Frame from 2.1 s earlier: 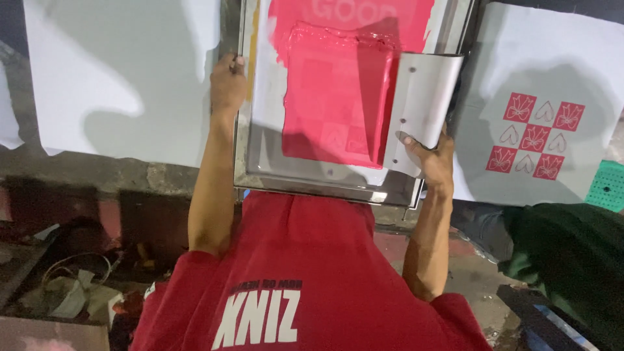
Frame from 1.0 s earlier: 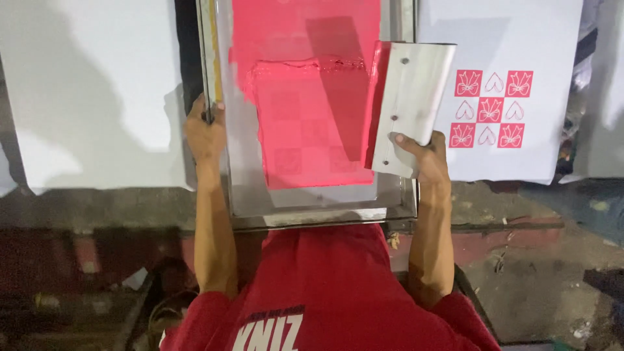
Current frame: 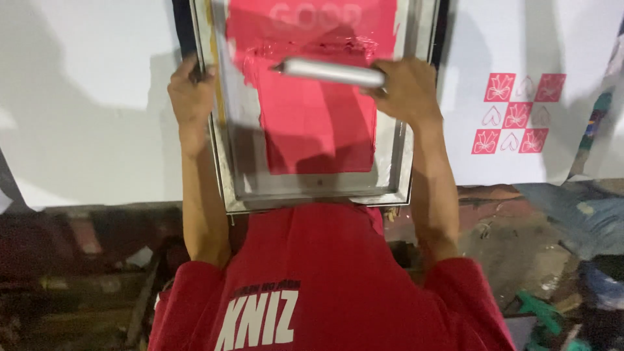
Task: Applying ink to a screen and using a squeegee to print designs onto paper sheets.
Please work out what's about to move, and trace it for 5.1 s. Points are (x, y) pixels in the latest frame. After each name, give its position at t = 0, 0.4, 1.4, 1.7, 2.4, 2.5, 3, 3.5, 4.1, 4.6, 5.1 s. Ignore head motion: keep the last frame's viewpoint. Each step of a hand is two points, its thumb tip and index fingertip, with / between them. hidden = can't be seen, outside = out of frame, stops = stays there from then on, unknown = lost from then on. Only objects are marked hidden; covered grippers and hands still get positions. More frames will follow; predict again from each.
aluminum squeegee with red blade: (336, 74) (319, 57) (319, 48) (322, 88) (322, 177) (324, 163) (325, 82) (324, 163) (321, 58) (324, 100) (322, 144)
left hand: (209, 68)/(201, 59) (273, 66)/(276, 66) (267, 56)/(275, 53) (274, 89)/(279, 89) (291, 176)/(286, 181) (287, 163)/(284, 164) (267, 83)/(273, 83) (282, 154)/(290, 160) (273, 65)/(276, 62) (273, 103)/(278, 109) (275, 153)/(278, 151)
right hand: (364, 87)/(373, 82) (359, 73)/(364, 68) (352, 57)/(360, 47) (359, 95)/(351, 82) (352, 175)/(355, 177) (353, 168)/(360, 162) (360, 82)/(361, 73) (367, 157)/(350, 156) (362, 70)/(366, 61) (360, 107)/(348, 96) (354, 149)/(347, 138)

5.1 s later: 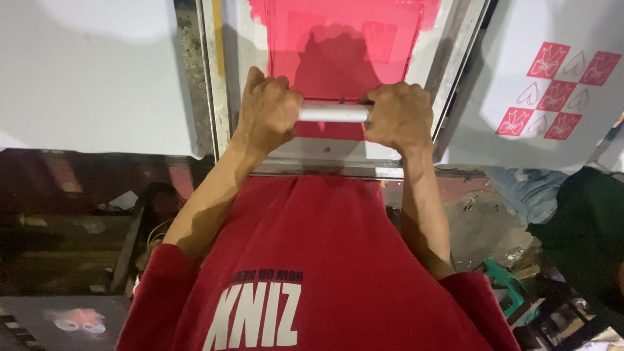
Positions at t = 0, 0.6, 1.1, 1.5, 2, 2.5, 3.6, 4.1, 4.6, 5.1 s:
metal screen-printing frame with pink ink: (339, 47) (339, 47) (338, 38) (340, 47) (303, 70) (291, 49) (278, 27) stops
aluminum squeegee with red blade: (333, 113) (331, 145) (403, 98) (447, 87) (444, 107) (431, 65) outside (285, 51) (291, 97) (289, 24)
left hand: (279, 117)/(283, 116) (292, 142)/(295, 138) (209, 38)/(203, 31) (206, 34)/(211, 40) (157, 54)/(145, 31) (161, 37)/(146, 19) outside (234, 52)/(236, 54) (250, 101)/(247, 87) (224, 26)/(232, 29)
right hand: (369, 123)/(361, 108) (362, 152)/(370, 142) (396, 127)/(432, 83) (420, 120)/(425, 102) (408, 129)/(438, 125) (406, 106)/(435, 97) (337, 14)/outside (328, 58)/(330, 66) (329, 106)/(332, 101) (328, 43)/(334, 34)

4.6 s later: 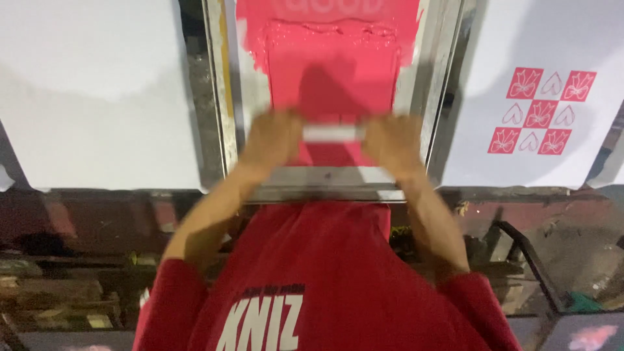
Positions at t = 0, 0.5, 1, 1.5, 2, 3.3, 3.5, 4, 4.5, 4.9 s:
metal screen-printing frame with pink ink: (333, 68) (333, 68) (333, 68) (333, 68) (333, 68) (333, 68) (333, 68) (333, 68) (333, 68) (325, 84)
aluminum squeegee with red blade: (332, 133) (331, 72) (328, 144) (332, 120) (333, 79) (337, 58) (335, 92) (332, 158) (350, 145) (416, 118)
left hand: (296, 138)/(293, 127) (276, 78)/(283, 79) (289, 147)/(291, 148) (293, 119)/(289, 122) (274, 81)/(282, 83) (287, 94)/(291, 99) (288, 98)/(290, 106) (288, 170)/(293, 160) (303, 145)/(305, 128) (214, 73)/(218, 80)
right hand: (367, 138)/(370, 133) (366, 85)/(370, 77) (362, 146)/(363, 146) (370, 133)/(379, 127) (371, 91)/(365, 75) unknown

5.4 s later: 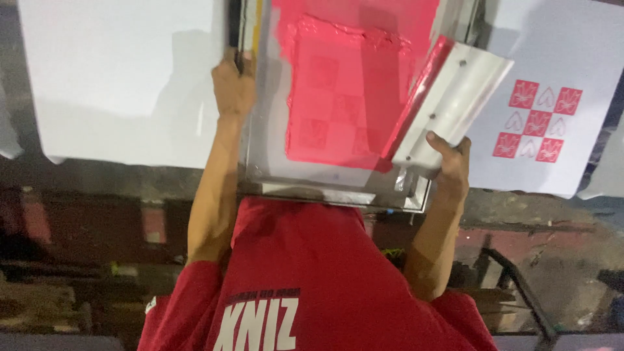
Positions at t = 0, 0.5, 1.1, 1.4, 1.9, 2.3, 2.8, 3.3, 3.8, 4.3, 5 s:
metal screen-printing frame with pink ink: (349, 83) (334, 89) (322, 57) (315, 57) (322, 56) stops
aluminum squeegee with red blade: (449, 107) (438, 123) (430, 72) (420, 79) (321, 44) (319, 58) (313, 153) (320, 41) (317, 103) (314, 159) (321, 62)
left hand: (246, 50)/(245, 61) (235, 70)/(223, 50) (226, 32)/(208, 20) (216, 19)/(211, 15) (265, 31)/(278, 1) (271, 63)/(277, 61) (282, 146)/(280, 146) (269, 46)/(276, 37) (274, 112)/(280, 107) (281, 157)/(281, 153) (271, 62)/(278, 52)
right hand: (429, 134)/(451, 126) (421, 149)/(441, 145) (410, 93)/(433, 94) (398, 98)/(426, 100) (370, 46)/(356, 43) (352, 67)/(356, 66) (343, 155)/(349, 153) (356, 53)/(356, 41) (340, 111)/(351, 109) (345, 153)/(346, 153) (358, 78)/(354, 64)

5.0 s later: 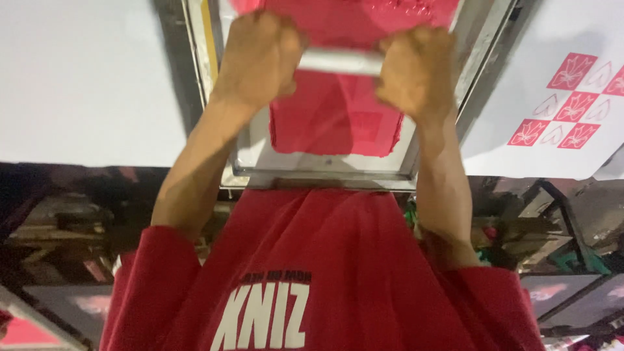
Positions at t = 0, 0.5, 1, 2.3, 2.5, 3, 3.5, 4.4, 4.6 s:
metal screen-printing frame with pink ink: (343, 49) (343, 49) (343, 49) (343, 49) (343, 49) (343, 49) (333, 63) (328, 100) (310, 91)
aluminum squeegee with red blade: (340, 61) (332, 135) (335, 146) (337, 120) (334, 137) (335, 151) (432, 116) (452, 142) (437, 112)
left hand: (275, 64)/(285, 54) (286, 140)/(290, 137) (298, 151)/(295, 138) (281, 123)/(290, 121) (287, 145)/(296, 136) (300, 159)/(304, 153) (196, 50)/(204, 51) (201, 99)/(178, 77) (190, 97)/(165, 78)
right hand: (386, 79)/(382, 58) (363, 141)/(371, 142) (362, 159)/(375, 151) (374, 128)/(373, 119) (361, 144)/(368, 135) (366, 166)/(374, 154) (418, 143)/(450, 100) (424, 165)/(436, 154) (417, 142)/(431, 133)

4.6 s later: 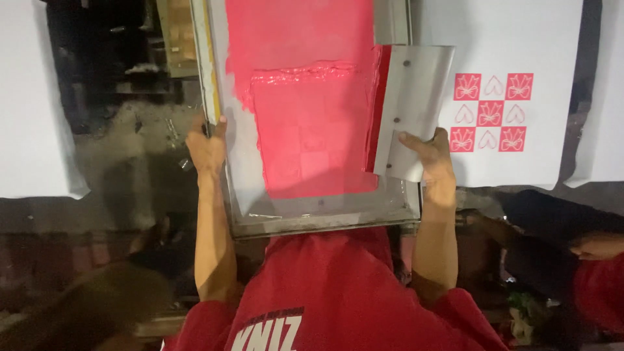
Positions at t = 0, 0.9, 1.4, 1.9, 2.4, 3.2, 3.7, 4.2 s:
metal screen-printing frame with pink ink: (310, 102) (302, 80) (287, 67) stops
aluminum squeegee with red blade: (411, 113) (359, 81) (301, 49) (305, 105) (309, 173) (304, 169) (303, 166) (313, 163)
left hand: (226, 115)/(211, 110) (214, 68)/(207, 77) (268, 63)/(265, 47) (261, 106)/(265, 110) (279, 175)/(278, 178) (295, 178)/(294, 142) (326, 142)/(331, 135) (331, 131)/(337, 121)
right hand: (403, 138)/(415, 135) (363, 106)/(376, 98) (328, 59)/(330, 49) (339, 105)/(334, 105) (340, 174)/(333, 171) (333, 170)/(329, 161) (326, 149)/(327, 151) (330, 165)/(344, 162)

